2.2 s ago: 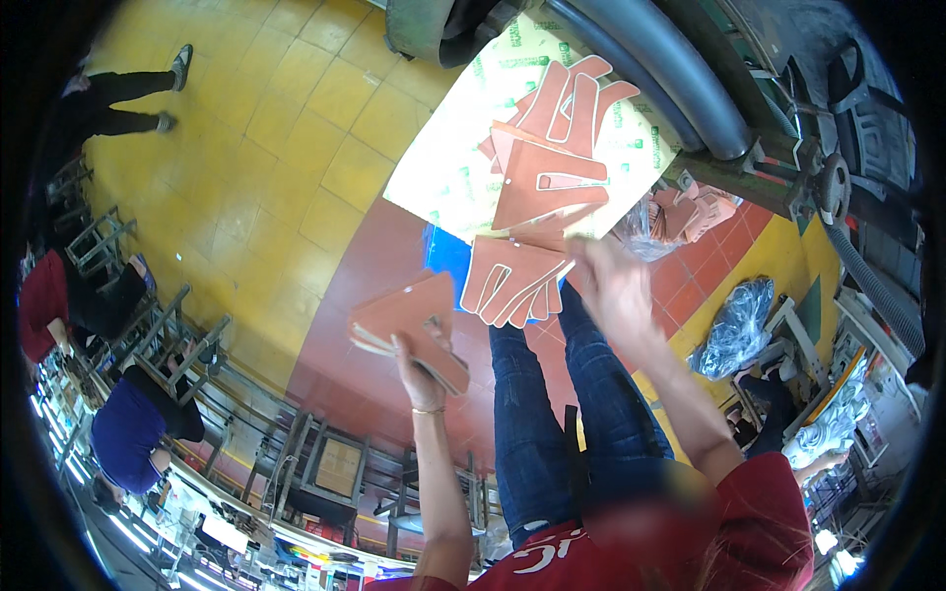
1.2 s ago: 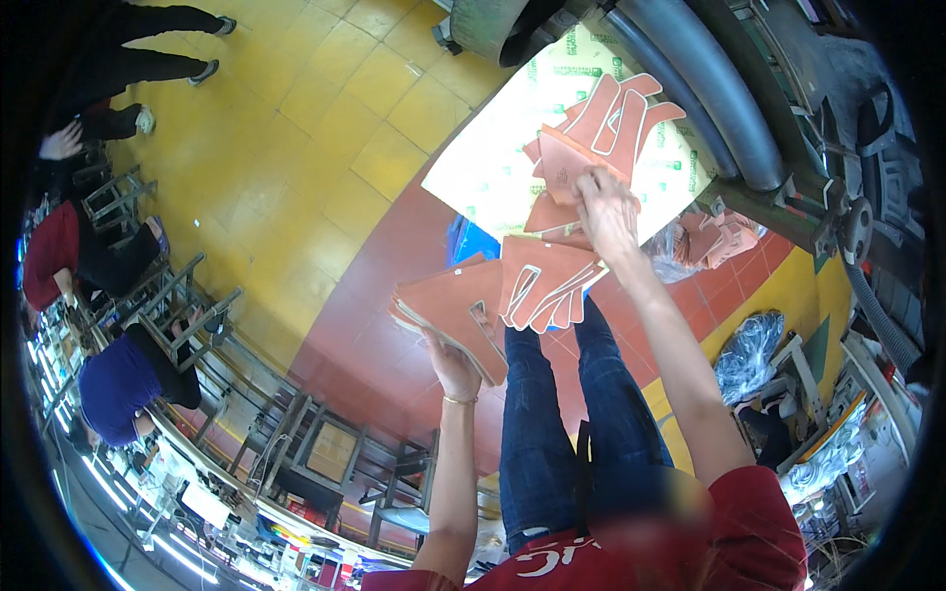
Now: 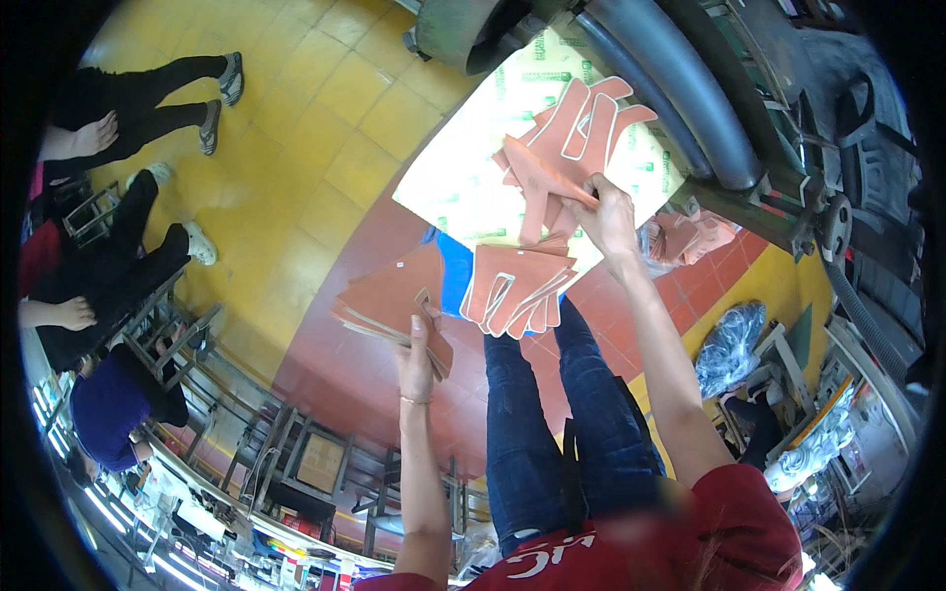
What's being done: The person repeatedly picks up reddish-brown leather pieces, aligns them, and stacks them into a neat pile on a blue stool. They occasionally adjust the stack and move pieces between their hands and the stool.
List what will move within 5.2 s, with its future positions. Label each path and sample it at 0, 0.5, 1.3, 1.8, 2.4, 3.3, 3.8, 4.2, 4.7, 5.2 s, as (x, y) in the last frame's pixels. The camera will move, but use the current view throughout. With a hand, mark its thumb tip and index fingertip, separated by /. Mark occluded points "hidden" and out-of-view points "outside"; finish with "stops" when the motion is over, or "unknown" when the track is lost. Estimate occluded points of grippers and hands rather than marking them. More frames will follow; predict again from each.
stack of reddish-brown leather pieces: (393, 303) (438, 299) (368, 327) (421, 317) (419, 313) (422, 319) (382, 333) (426, 330) (395, 324) (397, 300)
reddish-brown slotted leather piece: (542, 177) (483, 284) hidden hidden hidden hidden hidden hidden hidden hidden
reddish-brown slotted leather piece: (569, 139) (569, 139) (569, 139) (584, 138) (438, 351) hidden hidden hidden hidden hidden
reddish-brown slotted leather piece: hidden hidden hidden hidden (573, 146) (586, 142) (547, 274) (440, 335) hidden hidden
reddish-brown slotted leather piece: hidden hidden hidden hidden (536, 178) (536, 178) (536, 178) (536, 178) (541, 191) (414, 361)
left hand: (413, 317)/(423, 304) (468, 336)/(485, 310) (388, 333)/(393, 325) (446, 332)/(451, 323) (387, 360)/(426, 324) (440, 331)/(447, 326) (393, 345)/(408, 330) (434, 361)/(460, 344) (398, 342)/(418, 327) (354, 361)/(404, 316)
right hand: (570, 204)/(589, 185) (518, 275)/(545, 228) (566, 246)/(583, 212) (550, 165)/(541, 155) (482, 318)/(489, 324) (563, 142)/(542, 106) (575, 303)/(576, 285) (474, 328)/(472, 302) (548, 167)/(541, 154) (451, 354)/(448, 339)

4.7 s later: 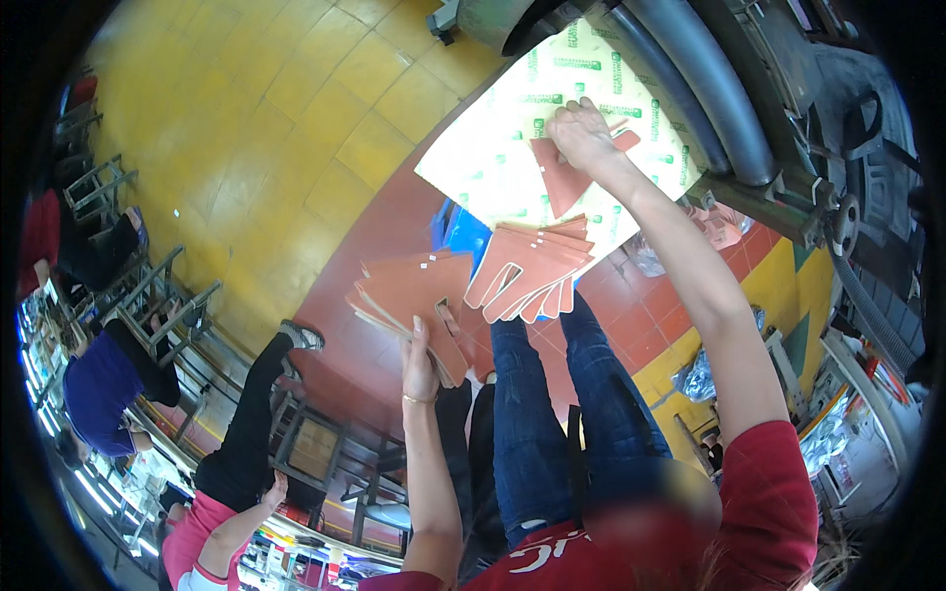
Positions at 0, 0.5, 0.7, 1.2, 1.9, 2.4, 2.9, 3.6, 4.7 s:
stack of reddish-brown leather pieces: (411, 298) (413, 275) (427, 302) (381, 301) (410, 280) (406, 273) (417, 276) (621, 345) (839, 434)
fanned stack of reddish-brown leather pieces: (529, 267) (529, 267) (529, 267) (529, 268) (537, 263) (537, 255) (535, 256) (692, 391) (843, 444)
reddish-brown slotted leather piece: (563, 174) (439, 331) (443, 296) hidden hidden hidden hidden hidden hidden
left hand: (413, 317)/(434, 303) (365, 336)/(418, 292) (399, 326)/(424, 301) (407, 319)/(412, 315) (431, 304)/(431, 296) (427, 304)/(420, 286) (445, 300)/(444, 290) (638, 378)/(619, 355) (825, 451)/(844, 412)
right hand: (570, 152)/(564, 139) (476, 326)/(472, 312) (470, 302)/(467, 291) (546, 281)/(592, 275) (531, 282)/(594, 259) (540, 267)/(598, 230) (536, 268)/(591, 252) (649, 385)/(674, 367) (843, 449)/(844, 425)

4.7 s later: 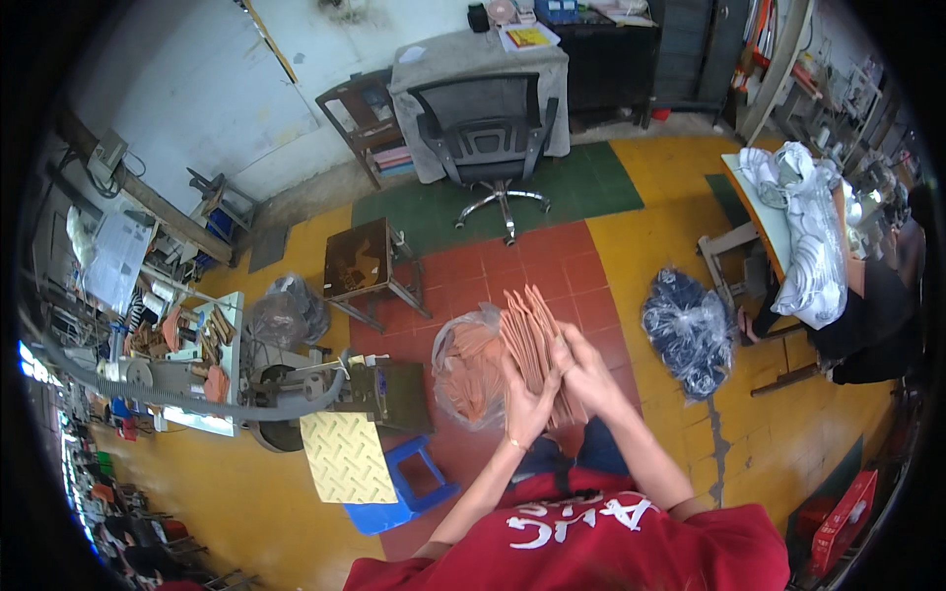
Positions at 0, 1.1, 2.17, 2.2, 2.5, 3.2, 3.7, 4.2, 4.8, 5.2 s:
stack of reddish-brown leather pieces: (532, 347) (465, 175) (369, 261) (370, 261) (363, 266) (294, 306) (267, 328) (263, 341) (246, 337) (224, 305)
thin yellow rubber band: hidden hidden hidden hidden hidden hidden (210, 343) (194, 341) (203, 316) (205, 302)
left hand: (562, 370)/(509, 339) (451, 191)/(476, 184) (373, 233)/(377, 253) (373, 235)/(377, 254) (368, 256)/(372, 272) (293, 291)/(302, 307) (262, 310)/(275, 329) (259, 329)/(272, 344) (244, 321)/(254, 339) (236, 291)/(233, 320)
right hand: (551, 339)/(548, 323) (474, 160)/(424, 164) (263, 124)/(249, 124) (257, 110)/(247, 108) (238, 104)/(236, 105) (215, 353)/(216, 351) (217, 351)/(217, 348) (195, 341)/(196, 343) (205, 317)/(203, 324) (196, 303)/(221, 328)

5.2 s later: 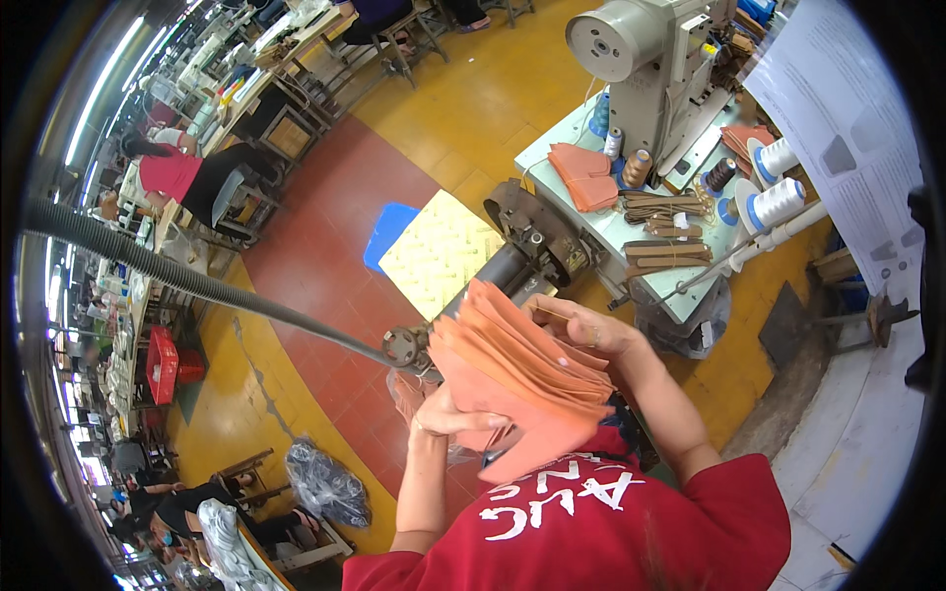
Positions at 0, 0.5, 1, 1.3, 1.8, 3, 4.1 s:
stack of reddish-brown leather pieces: (517, 377) (506, 407) (540, 465) (505, 423) (427, 346) (445, 434) (495, 329)
thin yellow rubber band: (584, 340) (584, 399) (584, 442) (574, 430) (462, 373) (525, 318) hidden
left hand: (497, 421)/(505, 359) (492, 456)/(495, 367) (504, 500)/(539, 455) (497, 468)/(507, 418) (416, 373)/(423, 349) (409, 418)/(448, 409) (503, 346)/(481, 326)
right hand: (570, 335)/(521, 326) (563, 414)/(514, 385) (584, 476)/(505, 434) (568, 481)/(522, 412) (483, 420)/(484, 376) (525, 349)/(501, 322) (586, 169)/(618, 168)

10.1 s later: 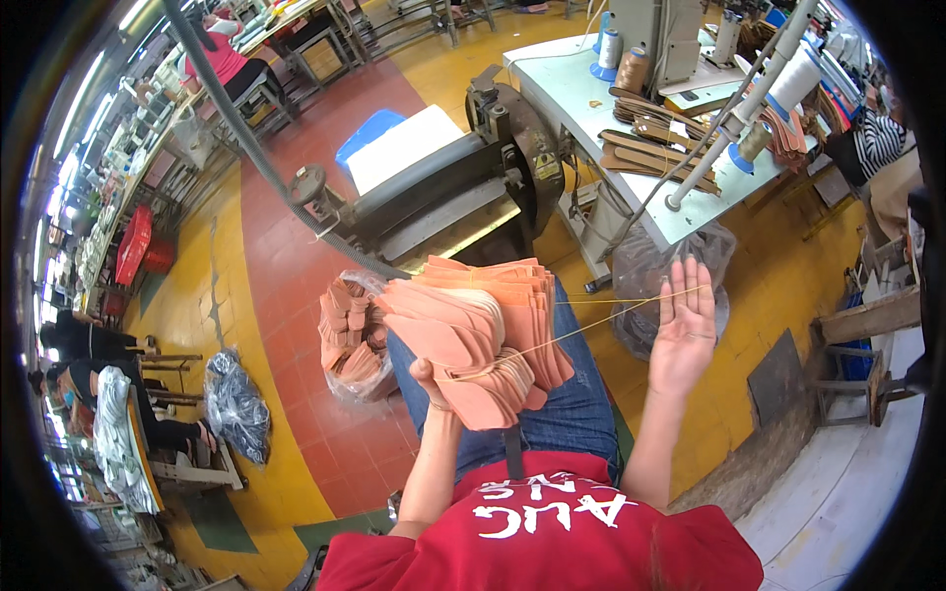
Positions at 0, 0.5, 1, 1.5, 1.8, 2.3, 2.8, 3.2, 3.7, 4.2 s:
stack of reddish-brown leather pieces: (480, 332) (525, 381) (570, 436) (560, 445) (538, 387) (534, 382) (552, 389) (527, 392) (617, 374) (732, 350)
small stack of salmon leather pieces: (440, 328) (485, 399) hidden hidden hidden hidden hidden hidden hidden hidden
thin yellow rubber band: (591, 318) (596, 334) (602, 352) (570, 385) (552, 402) (561, 405) (562, 395) hidden hidden hidden
left hand: (424, 352)/(451, 318) (487, 408)/(511, 358) (526, 441)/(557, 409) (557, 431)/(560, 381) (529, 404)/(527, 364) (501, 381)/(532, 374) (529, 386)/(533, 370) (483, 384)/(513, 372) (617, 403)/(605, 368) (748, 350)/(720, 325)
right hand: (698, 300)/(699, 264) (593, 352)/(518, 328) (610, 384)/(548, 353) (573, 444)/(566, 434) (572, 436)/(589, 412) (593, 397)/(610, 390) (578, 429)/(593, 420) (594, 401)/(613, 410) (663, 400)/(621, 366) (733, 388)/(724, 360)

